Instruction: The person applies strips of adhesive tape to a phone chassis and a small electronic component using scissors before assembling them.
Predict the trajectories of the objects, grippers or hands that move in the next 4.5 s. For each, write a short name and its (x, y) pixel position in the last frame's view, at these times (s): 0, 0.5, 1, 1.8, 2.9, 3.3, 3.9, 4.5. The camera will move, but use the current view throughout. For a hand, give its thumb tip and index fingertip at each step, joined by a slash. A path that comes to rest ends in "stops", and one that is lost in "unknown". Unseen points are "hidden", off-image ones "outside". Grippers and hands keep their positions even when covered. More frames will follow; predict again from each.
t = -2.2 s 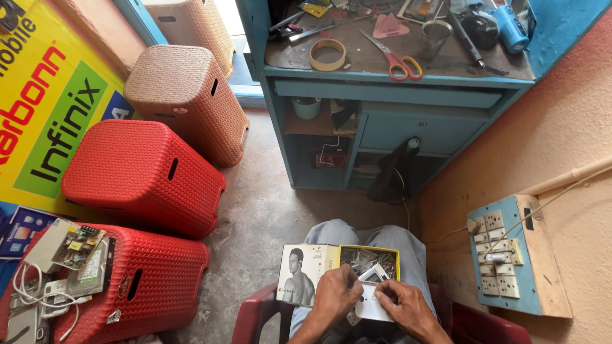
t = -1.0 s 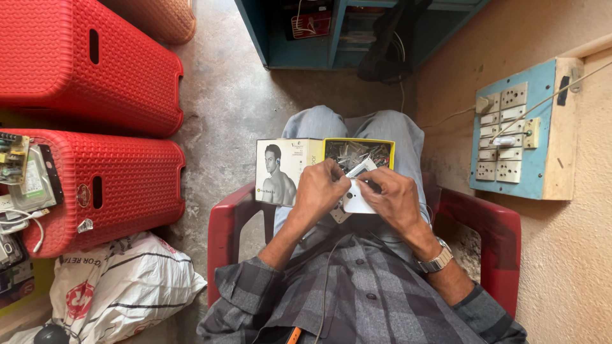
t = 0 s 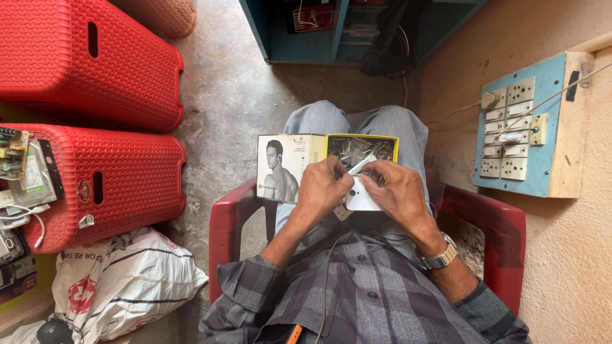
white phone back cover: (369, 195) (369, 195) (377, 192) (378, 184) hidden hidden (375, 182) (379, 185)
right hand: (360, 178)/(365, 166) (364, 177)/(368, 166) (392, 168)/(394, 157) outside outside outside outside (402, 162)/(392, 153)

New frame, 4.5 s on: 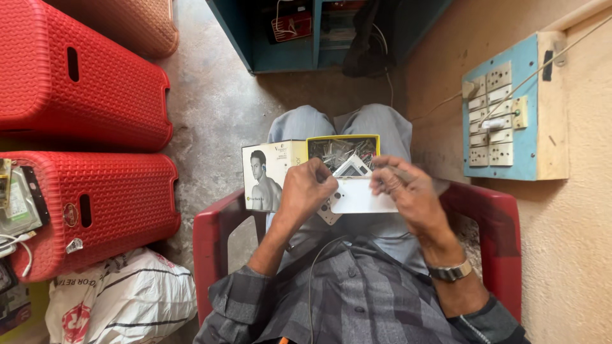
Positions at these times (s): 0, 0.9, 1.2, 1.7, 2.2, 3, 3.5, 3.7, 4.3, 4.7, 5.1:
metal tweezers: (397, 173) (385, 200) (382, 202) stops
right hand: (382, 172)/(373, 164) (362, 195)/(363, 184) (360, 196)/(361, 187) stops

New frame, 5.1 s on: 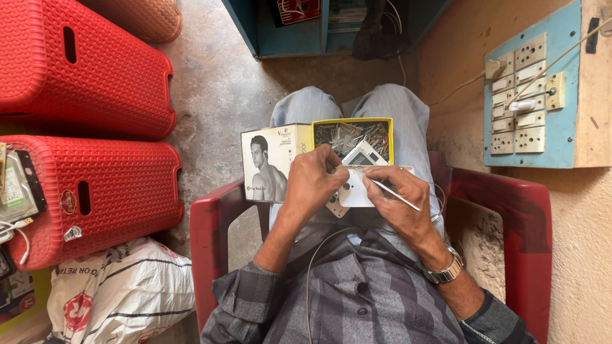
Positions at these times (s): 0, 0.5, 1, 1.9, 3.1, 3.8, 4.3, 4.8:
left hand: (341, 167)/(336, 166) (341, 167)/(336, 166) (341, 167)/(336, 165) (341, 168)/(337, 164) (343, 168)/(337, 164) (353, 170)/(342, 165) stops
right hand: (366, 182)/(369, 174) (367, 182)/(369, 174) (367, 182)/(369, 174) (367, 183)/(369, 172) (372, 181)/(372, 172) (380, 169)/(381, 158) stops

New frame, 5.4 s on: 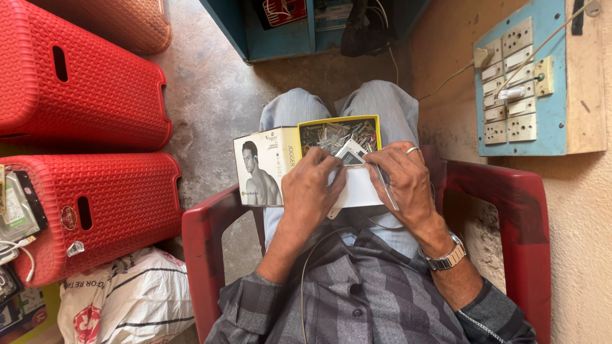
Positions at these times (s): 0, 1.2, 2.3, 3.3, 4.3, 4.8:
metal tweezers: (385, 186) (376, 194) (376, 196) (376, 195) (371, 199) (372, 199)
right hand: (369, 167)/(369, 157) (360, 189)/(362, 181) (357, 186)/(363, 182) (356, 185)/(361, 181) (356, 190)/(357, 184) (356, 190)/(357, 184)

